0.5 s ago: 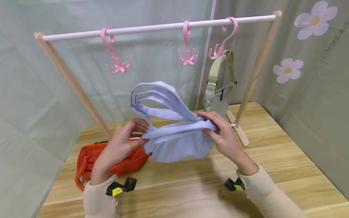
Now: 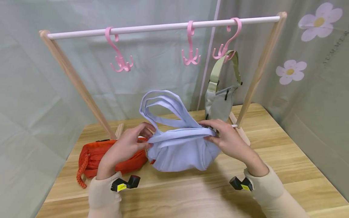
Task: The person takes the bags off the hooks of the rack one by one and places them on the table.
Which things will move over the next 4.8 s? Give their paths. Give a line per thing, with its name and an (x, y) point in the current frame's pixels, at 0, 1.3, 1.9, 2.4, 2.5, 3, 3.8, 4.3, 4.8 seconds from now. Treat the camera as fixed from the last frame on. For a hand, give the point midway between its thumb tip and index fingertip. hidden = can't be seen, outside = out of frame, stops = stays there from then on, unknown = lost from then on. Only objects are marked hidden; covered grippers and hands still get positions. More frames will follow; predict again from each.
light blue shoulder bag: (183, 148) (186, 155) stops
left hand: (148, 140) (155, 142) (153, 143) (153, 145) (153, 145) (153, 138) (159, 128) (162, 127) (165, 125)
right hand: (196, 131) (195, 131) (192, 153) (193, 153) (192, 153) (191, 153) (199, 138) (210, 123) (216, 115)

